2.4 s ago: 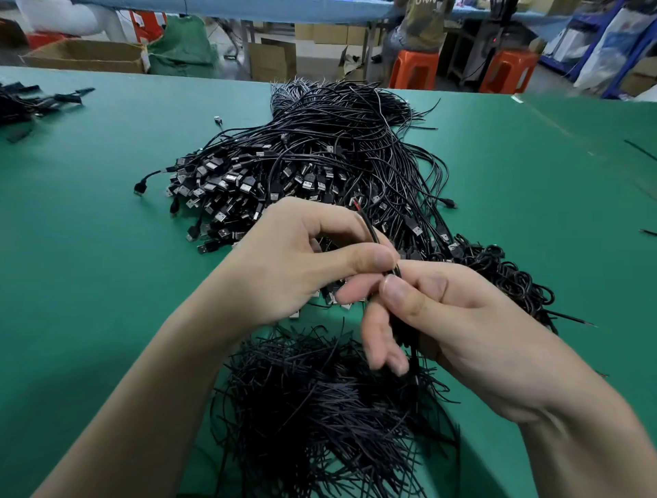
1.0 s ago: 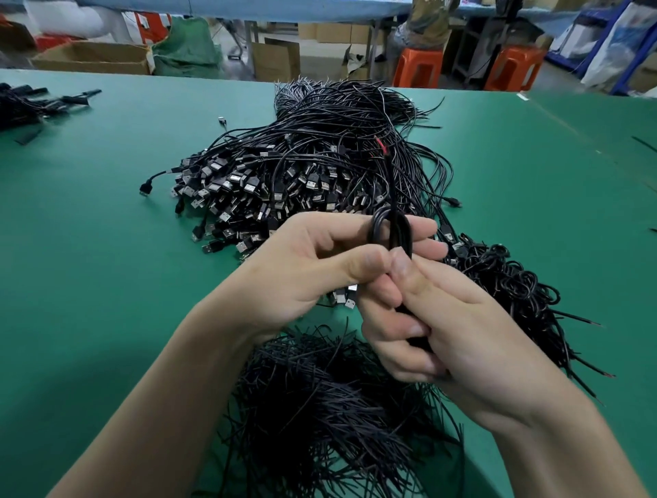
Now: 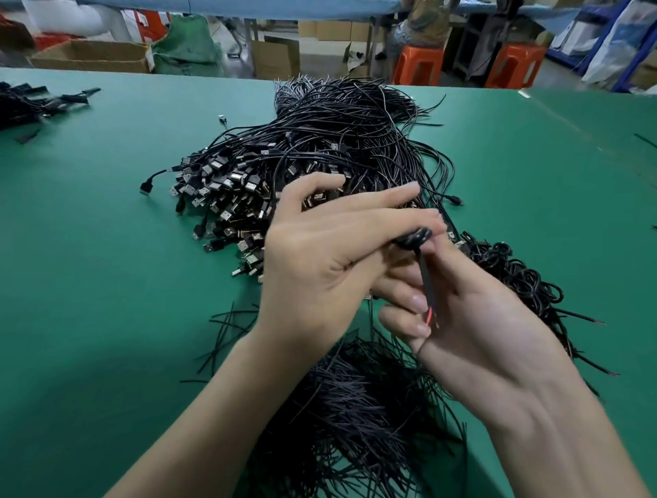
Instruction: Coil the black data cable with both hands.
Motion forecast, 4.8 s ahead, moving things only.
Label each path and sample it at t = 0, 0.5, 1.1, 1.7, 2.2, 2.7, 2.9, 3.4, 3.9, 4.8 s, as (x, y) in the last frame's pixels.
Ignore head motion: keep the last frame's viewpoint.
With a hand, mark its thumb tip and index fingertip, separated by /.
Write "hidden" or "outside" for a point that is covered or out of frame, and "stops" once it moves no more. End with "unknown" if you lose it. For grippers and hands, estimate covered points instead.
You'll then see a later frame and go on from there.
black USB data cable: (440, 237) (455, 228) (421, 241) (406, 245) (413, 253) (417, 242) (410, 246) (396, 252) (398, 260) (395, 253)
black twist tie: hidden hidden hidden (389, 263) (399, 254) (400, 251) (399, 250) (410, 266) (416, 272) (407, 252)

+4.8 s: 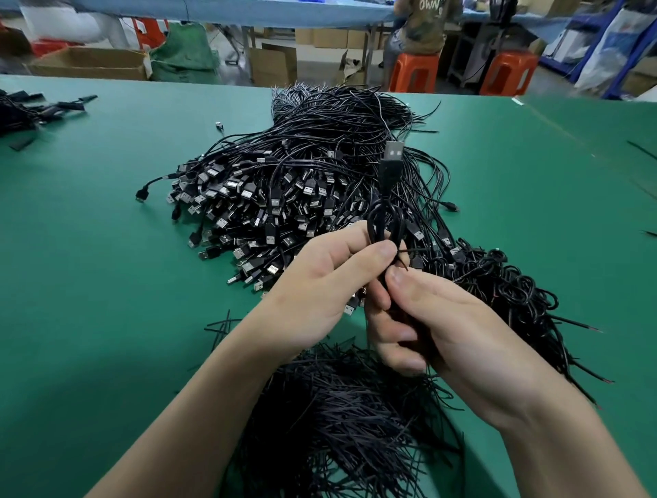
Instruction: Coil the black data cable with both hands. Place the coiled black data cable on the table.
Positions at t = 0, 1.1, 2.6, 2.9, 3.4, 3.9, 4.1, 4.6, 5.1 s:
black USB data cable: (389, 262) (435, 263) (404, 273) (403, 277) (409, 264) (426, 260) (459, 266) (522, 281) hidden
black USB data cable: hidden hidden hidden hidden hidden hidden hidden (272, 203) (351, 228)
black twist tie: (400, 261) (443, 252) (419, 265) (417, 265) (411, 264) (429, 258) (457, 259) hidden hidden
left hand: (382, 247)/(392, 273) (395, 260)/(436, 244) (389, 269)/(412, 251) (370, 245)/(411, 261) (390, 274)/(420, 245) (386, 265)/(418, 261) (380, 257)/(409, 242) (284, 209)/(267, 204) (368, 272)/(355, 273)
right hand: (387, 269)/(386, 313) (448, 239)/(449, 245) (413, 254)/(424, 251) (416, 248)/(419, 256) (403, 267)/(407, 257) (430, 235)/(415, 242) (458, 234)/(461, 234) (503, 271)/(520, 269) (463, 219)/(425, 250)

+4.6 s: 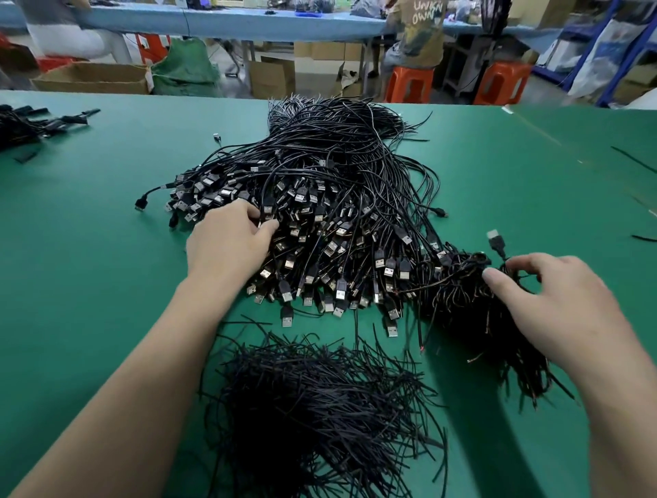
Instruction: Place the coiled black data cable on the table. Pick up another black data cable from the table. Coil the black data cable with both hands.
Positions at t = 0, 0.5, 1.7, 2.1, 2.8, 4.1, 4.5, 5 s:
black USB data cable: (505, 282) hidden hidden hidden hidden (497, 296) stops
black USB data cable: (265, 211) (334, 232) (391, 240) (442, 270) (449, 260) (395, 295) (355, 361) (342, 332)
left hand: (276, 216)/(260, 211) (351, 273)/(339, 275) (357, 248)/(386, 237) (403, 297)/(383, 334) (395, 297)/(389, 331) (356, 345)/(348, 363) (353, 336)/(328, 347) (326, 294)/(311, 307)
right hand: (483, 272)/(501, 271) (435, 222)/(404, 251) (426, 233)/(439, 293) (446, 215)/(404, 211) (453, 206)/(408, 215) (378, 293)/(352, 273) (338, 348)/(308, 392) (331, 350)/(327, 379)

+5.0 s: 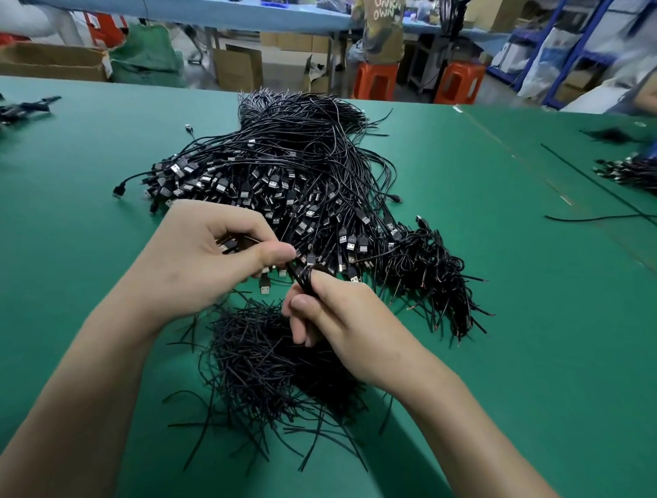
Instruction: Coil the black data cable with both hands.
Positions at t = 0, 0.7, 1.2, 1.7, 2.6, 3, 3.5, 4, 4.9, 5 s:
black USB data cable: (306, 279) (323, 285) (301, 262) (290, 275) (308, 270) (291, 227) (322, 256) (320, 256) (325, 262) (320, 264)
left hand: (293, 248)/(283, 260) (313, 254)/(315, 257) (301, 231)/(301, 234) (290, 228)/(292, 234) (308, 262)/(288, 300) (283, 216)/(286, 253) (317, 237)/(303, 288) (307, 236)/(315, 256) (290, 301)/(284, 305) (288, 310)/(282, 306)
right hand: (299, 296)/(296, 318) (302, 265)/(282, 289) (291, 248)/(283, 256) (290, 256)/(261, 279) (312, 277)/(314, 275) (318, 214)/(315, 220) (325, 233)/(300, 249) (321, 245)/(308, 275) (326, 262)/(328, 298) (322, 266)/(323, 300)

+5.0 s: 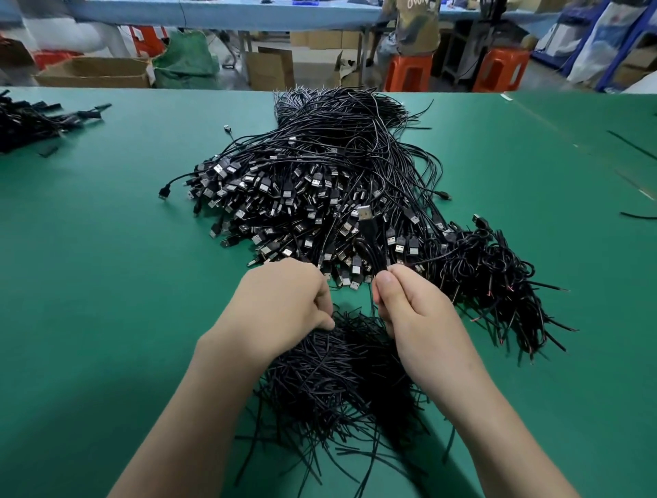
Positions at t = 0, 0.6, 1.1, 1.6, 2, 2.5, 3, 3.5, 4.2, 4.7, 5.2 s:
black USB data cable: (378, 269) (378, 275) (382, 267) (365, 257) (407, 242) (416, 242) (390, 249) (387, 254) (388, 272) (383, 272) (379, 265)
black twist tie: hidden hidden (329, 277) (346, 238) (381, 262) (400, 268) (374, 260) (373, 254) (391, 273) (390, 269) (389, 261)
left hand: (337, 317)/(330, 312) (330, 314)/(337, 312) (335, 266)/(335, 271) (345, 238)/(351, 234) (368, 252)/(372, 286) (394, 265)/(401, 270) (365, 253)/(375, 246) (356, 251)/(381, 249) (379, 266)/(372, 294) (381, 270)/(385, 287) (378, 259)/(377, 283)
right hand: (381, 272)/(380, 310) (383, 278)/(382, 313) (387, 268)/(379, 306) (364, 261)/(353, 292) (401, 243)/(380, 268) (416, 239)/(397, 266) (394, 247)/(385, 279) (386, 248)/(380, 284) (382, 266)/(374, 306) (375, 277)/(380, 305) (378, 268)/(372, 294)

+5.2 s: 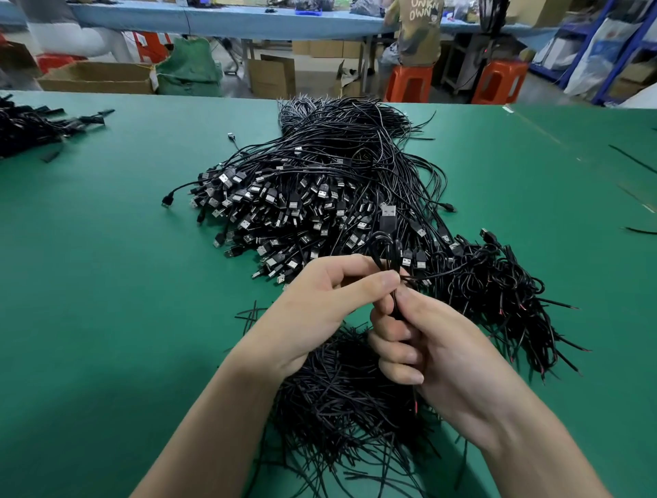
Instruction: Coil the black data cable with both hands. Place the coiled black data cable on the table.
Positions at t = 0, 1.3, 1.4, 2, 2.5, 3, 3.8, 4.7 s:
black USB data cable: (391, 282) (397, 270) (396, 277) (401, 281) (398, 259) (390, 284) (399, 278) (490, 266)
black twist tie: (401, 279) (408, 253) (404, 259) (408, 265) (404, 261) (398, 268) (407, 269) hidden
left hand: (391, 276)/(388, 301) (383, 247)/(404, 248) (392, 264)/(393, 240) (393, 267)/(402, 270) (392, 278)/(402, 248) (392, 279)/(392, 262) (375, 271)/(403, 266) (291, 172)/(290, 164)
right hand: (391, 286)/(385, 314) (417, 246)/(412, 255) (414, 248)/(409, 258) (415, 248)/(413, 260) (413, 247)/(415, 259) (403, 250)/(404, 264) (410, 250)/(400, 254) (459, 233)/(471, 222)

